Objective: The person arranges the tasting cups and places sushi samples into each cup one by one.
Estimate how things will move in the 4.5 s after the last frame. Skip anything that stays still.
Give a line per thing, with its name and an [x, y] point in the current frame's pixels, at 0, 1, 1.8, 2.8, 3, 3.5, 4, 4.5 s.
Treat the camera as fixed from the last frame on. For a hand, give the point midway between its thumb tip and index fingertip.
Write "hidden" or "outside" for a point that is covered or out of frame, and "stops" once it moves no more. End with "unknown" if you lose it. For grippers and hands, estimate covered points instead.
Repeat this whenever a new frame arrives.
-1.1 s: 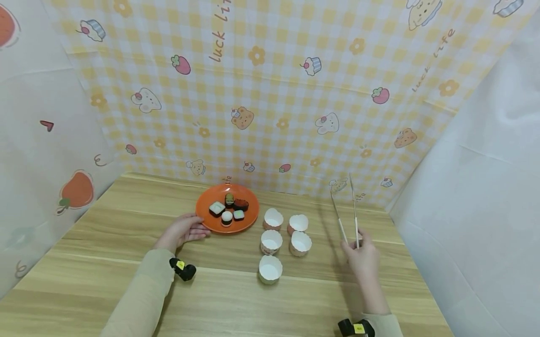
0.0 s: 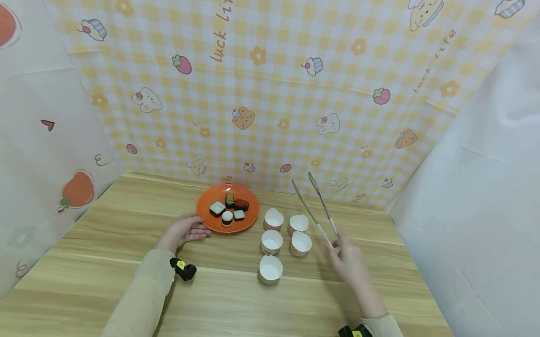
metal tongs with white grips: [326, 224] [303, 223] [291, 222] [279, 218] [278, 218] [276, 218] stops
right hand: [328, 240] [313, 240] [305, 233] [293, 226] [291, 226] [287, 224] stops

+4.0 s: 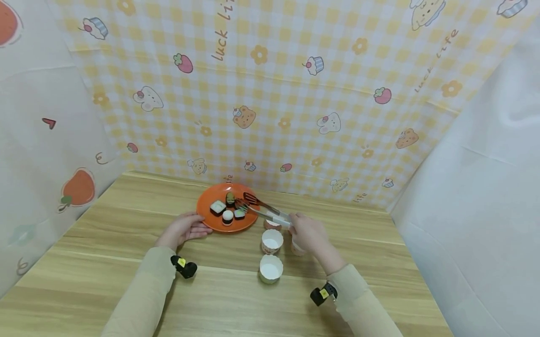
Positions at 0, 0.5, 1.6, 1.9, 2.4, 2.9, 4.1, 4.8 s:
metal tongs with white grips: [274, 216] [274, 217] [277, 215] [278, 215] [282, 216] [289, 218] [306, 229] [313, 235]
red-topped sushi piece: [242, 203] [242, 204] [244, 201] [246, 200] [248, 199] [252, 199] [268, 205] [275, 211]
right hand: [286, 224] [287, 227] [289, 226] [291, 226] [295, 227] [302, 231] [320, 243] [327, 248]

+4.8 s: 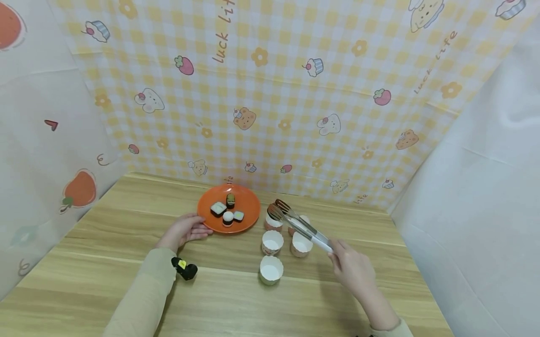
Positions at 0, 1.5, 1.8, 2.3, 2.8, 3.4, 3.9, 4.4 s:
metal tongs with white grips: [313, 236] [312, 240] [311, 241] [313, 238] [312, 236] [308, 232] [302, 230] [293, 227]
right hand: [327, 249] [325, 251] [325, 252] [326, 252] [324, 251] [320, 247] [312, 244] [304, 240]

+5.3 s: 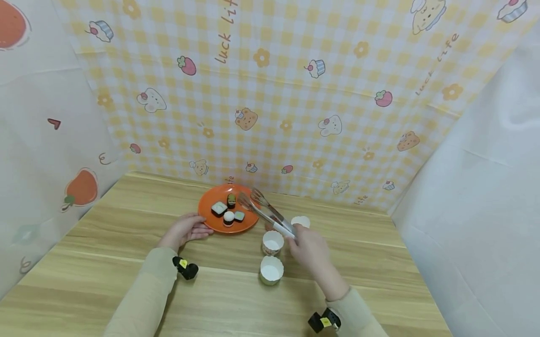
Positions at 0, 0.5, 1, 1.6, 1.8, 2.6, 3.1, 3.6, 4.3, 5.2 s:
metal tongs with white grips: [278, 222] [270, 220] [264, 218] [261, 218] [261, 218] [258, 217] [257, 217] [257, 217] [258, 217] [263, 218]
right hand: [286, 236] [279, 234] [267, 225] [267, 233] stops

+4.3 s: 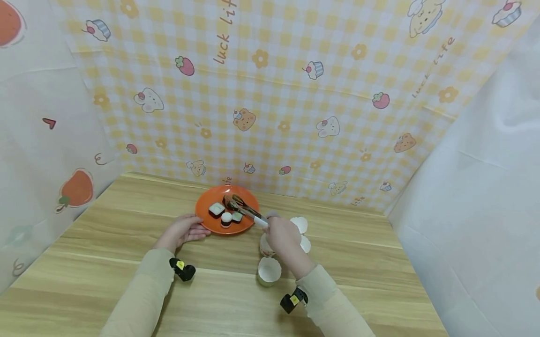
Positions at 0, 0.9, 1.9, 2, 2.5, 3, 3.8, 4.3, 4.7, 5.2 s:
metal tongs with white grips: [256, 218] [261, 219] [273, 224] [274, 225] [282, 228] [291, 229] [307, 237] [315, 242] [323, 245] [331, 247]
green-topped sushi piece: [229, 200] [230, 201] [237, 199] [238, 200] [245, 199] [254, 199] [269, 201] [277, 204] [284, 205] [292, 208]
right hand: [262, 231] [264, 232] [279, 237] [281, 239] [289, 245] [298, 243] [315, 250] [323, 255] [332, 259] [341, 262]

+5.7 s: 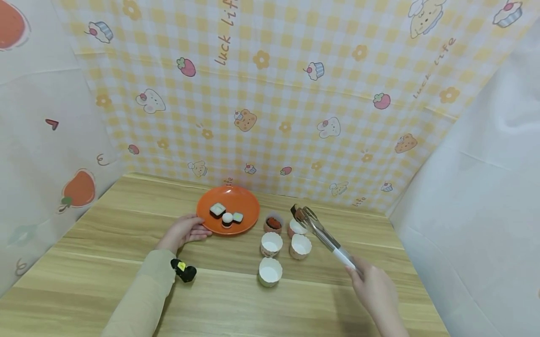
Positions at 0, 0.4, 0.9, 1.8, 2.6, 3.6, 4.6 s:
metal tongs with white grips: [337, 250] [337, 253] [337, 256] [337, 256] [336, 254] [329, 251] [318, 244]
green-topped sushi piece: [297, 213] [298, 217] [298, 222] [297, 223] [297, 227] stops
right hand: [346, 265] [348, 268] [347, 270] [348, 270] [348, 268] [339, 265] [329, 257]

